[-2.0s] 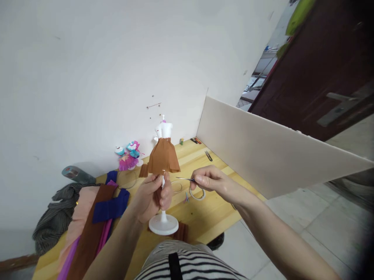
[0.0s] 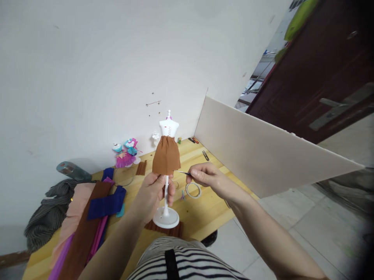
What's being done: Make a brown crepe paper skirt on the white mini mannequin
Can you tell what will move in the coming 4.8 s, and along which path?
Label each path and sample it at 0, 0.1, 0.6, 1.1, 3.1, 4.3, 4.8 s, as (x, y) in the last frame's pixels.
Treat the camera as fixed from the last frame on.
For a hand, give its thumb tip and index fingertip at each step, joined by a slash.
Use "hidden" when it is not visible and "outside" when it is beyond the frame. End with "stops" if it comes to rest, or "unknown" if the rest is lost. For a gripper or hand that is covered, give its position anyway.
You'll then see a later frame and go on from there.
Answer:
white mini mannequin with brown crepe paper skirt: (167, 162) (169, 163) (171, 164) (173, 163) (117, 197) (133, 173) (137, 173)
blue-handled thread snips: (188, 173) (187, 174) (186, 176) (189, 176) hidden (164, 179) (162, 180)
left hand: (169, 173)/(171, 180) (171, 174)/(172, 180) (174, 174)/(174, 180) (175, 176)/(175, 182) (124, 206)/(128, 206) (142, 188)/(144, 190) (148, 188)/(151, 191)

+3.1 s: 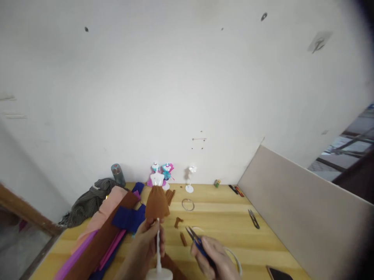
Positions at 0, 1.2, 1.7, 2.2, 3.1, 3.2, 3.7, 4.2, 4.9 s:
white mini mannequin with brown crepe paper skirt: (157, 210) (181, 194) (183, 195) (181, 193) (181, 196) (182, 196) (188, 197) (194, 199) (192, 196)
blue-handled thread snips: hidden (210, 213) (208, 213) (215, 217) (204, 232) (205, 234) (205, 227) (207, 225) (208, 237)
left hand: (162, 221)/(162, 224) (188, 211)/(187, 215) (191, 215)/(192, 220) (186, 207)/(189, 207) (183, 212)/(178, 226) (183, 212)/(178, 225) (187, 214)/(183, 229) (193, 215)/(188, 231) (193, 211)/(197, 218)

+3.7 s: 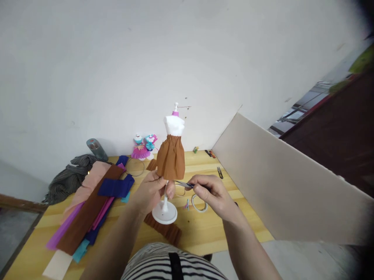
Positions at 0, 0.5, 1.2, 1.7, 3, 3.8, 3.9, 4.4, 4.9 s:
white mini mannequin with brown crepe paper skirt: (171, 162) (177, 163) (175, 160) (173, 161) (168, 163) (175, 166) (176, 166) (180, 169) (184, 170)
blue-handled thread snips: (187, 185) (189, 183) (190, 192) (190, 186) (192, 181) (192, 179) (192, 180) (197, 184) (199, 186)
left hand: (170, 177)/(166, 190) (176, 177)/(171, 191) (176, 173)/(179, 178) (175, 176)/(180, 177) (169, 184)/(168, 193) (172, 187)/(169, 190) (173, 187)/(171, 190) (177, 188)/(175, 194) (182, 189)/(178, 194)
right hand: (193, 185)/(193, 197) (196, 183)/(196, 194) (196, 191)/(199, 204) (196, 186)/(196, 198) (186, 185)/(196, 193) (194, 183)/(194, 192) (195, 183)/(195, 193) (202, 188)/(198, 197) (204, 190)/(199, 198)

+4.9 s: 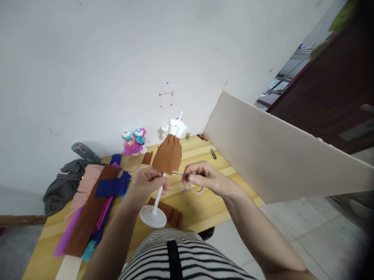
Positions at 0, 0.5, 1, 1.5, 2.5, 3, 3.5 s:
white mini mannequin with brown crepe paper skirt: (168, 161) (168, 161) (164, 162) (147, 166) (135, 184) (137, 190) (134, 180)
blue-handled thread snips: (183, 174) (184, 174) (189, 174) (176, 187) (152, 209) (143, 203) (161, 190)
left hand: (167, 180)/(164, 185) (167, 175)/(164, 183) (164, 176)/(164, 186) (149, 178)/(155, 177) (134, 188)/(139, 190) (135, 197)/(136, 201) (135, 197)/(136, 192)
right hand: (187, 178)/(186, 186) (189, 176)/(189, 186) (195, 175)/(190, 185) (164, 197)/(172, 196) (143, 212)/(141, 212) (138, 206)/(141, 209) (157, 191)/(156, 193)

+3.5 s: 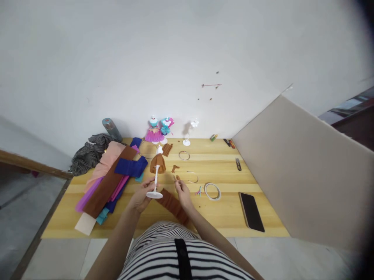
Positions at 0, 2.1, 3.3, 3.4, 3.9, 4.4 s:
white mini mannequin with brown crepe paper skirt: (158, 167) hidden (185, 152) (187, 153) (188, 148) (187, 151)
blue-handled thread snips: (178, 184) hidden (203, 200) stops
right hand: (175, 183)/(173, 185) (195, 185)/(197, 193) (219, 172)/(214, 167) (220, 174)/(216, 162) (201, 178)/(202, 183) (214, 182)/(186, 174)

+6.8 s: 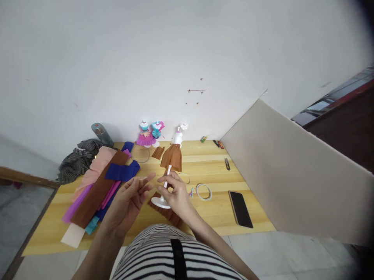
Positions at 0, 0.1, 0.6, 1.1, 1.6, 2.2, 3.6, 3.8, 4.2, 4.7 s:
white mini mannequin with brown crepe paper skirt: (171, 163) (170, 163) (167, 167) (164, 170) (166, 169) (170, 170) (172, 167) stops
left hand: (144, 179)/(142, 183) (145, 179)/(144, 182) (158, 186)/(153, 181) (163, 186)/(158, 185) (164, 184)/(157, 182) (166, 185)/(159, 182) (165, 185)/(161, 183) (162, 179)/(160, 179) (160, 179)/(159, 179) (159, 179)/(157, 180)
right hand: (160, 186)/(157, 183) (158, 187)/(156, 187) (154, 191)/(150, 191) (153, 191)/(148, 195) (152, 196)/(150, 194) (159, 197)/(157, 205) (163, 199)/(164, 212) (163, 197)/(168, 213) (162, 198)/(165, 210) (161, 199)/(162, 213)

